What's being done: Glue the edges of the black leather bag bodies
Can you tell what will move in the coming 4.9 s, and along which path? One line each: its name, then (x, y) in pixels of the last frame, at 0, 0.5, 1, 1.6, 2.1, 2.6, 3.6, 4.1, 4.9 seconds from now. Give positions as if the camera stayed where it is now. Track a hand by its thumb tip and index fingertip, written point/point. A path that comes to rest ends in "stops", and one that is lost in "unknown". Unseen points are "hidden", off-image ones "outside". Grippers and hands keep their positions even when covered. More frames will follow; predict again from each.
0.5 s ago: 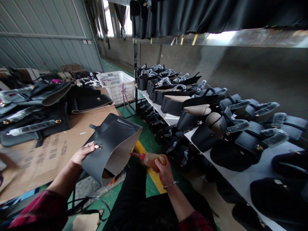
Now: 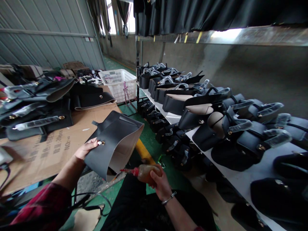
glue squeeze bottle with red nozzle: (147, 173) (155, 161) (146, 179) (151, 174) (147, 178) (147, 181) (146, 183) (155, 182) (151, 170)
left hand: (100, 144)/(101, 143) (99, 145)/(102, 143) (100, 145)/(100, 144) (100, 145)/(102, 144) (100, 144)/(103, 143) (101, 145)/(104, 143) (101, 144)/(104, 143) (102, 143)/(104, 142) (104, 140)/(107, 136)
right hand: (151, 171)/(153, 167) (157, 161)/(160, 159) (149, 176)/(152, 173) (153, 173)/(157, 169) (150, 175)/(153, 172) (151, 178)/(154, 174) (150, 181)/(153, 177) (155, 187)/(160, 180) (153, 170)/(157, 168)

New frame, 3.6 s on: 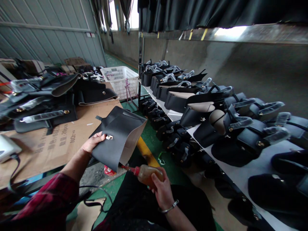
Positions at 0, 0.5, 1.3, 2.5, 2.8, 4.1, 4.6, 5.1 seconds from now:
glue squeeze bottle with red nozzle: (149, 175) (157, 173) (154, 163) (163, 164) (164, 164) (147, 167) (148, 164) (147, 164)
black leather bag body with gold clasp: (118, 136) (118, 136) (120, 133) (103, 128) (103, 118) (106, 137) (105, 134) (105, 134)
left hand: (106, 137)/(108, 137) (107, 136)/(108, 136) (108, 133)/(111, 130) (97, 115)/(98, 115) (91, 106)/(94, 98) (92, 145)/(92, 140) (93, 140)/(94, 134) (94, 139)/(95, 133)
right hand: (152, 173)/(155, 170) (158, 178)/(162, 172) (156, 163)/(159, 162) (169, 163)/(166, 160) (169, 163)/(167, 161) (149, 168)/(153, 164) stops

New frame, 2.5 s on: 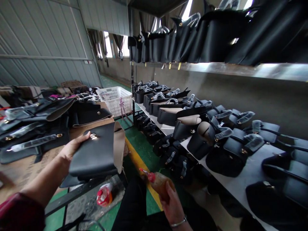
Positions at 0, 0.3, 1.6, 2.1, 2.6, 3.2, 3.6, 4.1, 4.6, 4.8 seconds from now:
glue squeeze bottle with red nozzle: (161, 184) (161, 183) (145, 189) (146, 186) (145, 186) (145, 186) (147, 189) (148, 185) (146, 184) (146, 183)
black leather bag body with gold clasp: (98, 151) (98, 141) (101, 160) stops
left hand: (93, 138)/(94, 138) (87, 131)/(90, 123) (86, 170)/(86, 165) (88, 164)/(89, 157) (89, 164)/(90, 157) (89, 164)/(90, 157) (89, 163)/(90, 156) (89, 163)/(90, 156) (89, 163)/(92, 157) (90, 165)/(91, 159)
right hand: (166, 182)/(164, 179) (166, 181)/(165, 180) (146, 190)/(151, 185) (146, 189)/(152, 184) (146, 189)/(150, 183) (146, 188)/(150, 183) (148, 191)/(152, 185) (149, 188)/(153, 183) (146, 185)/(151, 180) (147, 184)/(151, 178)

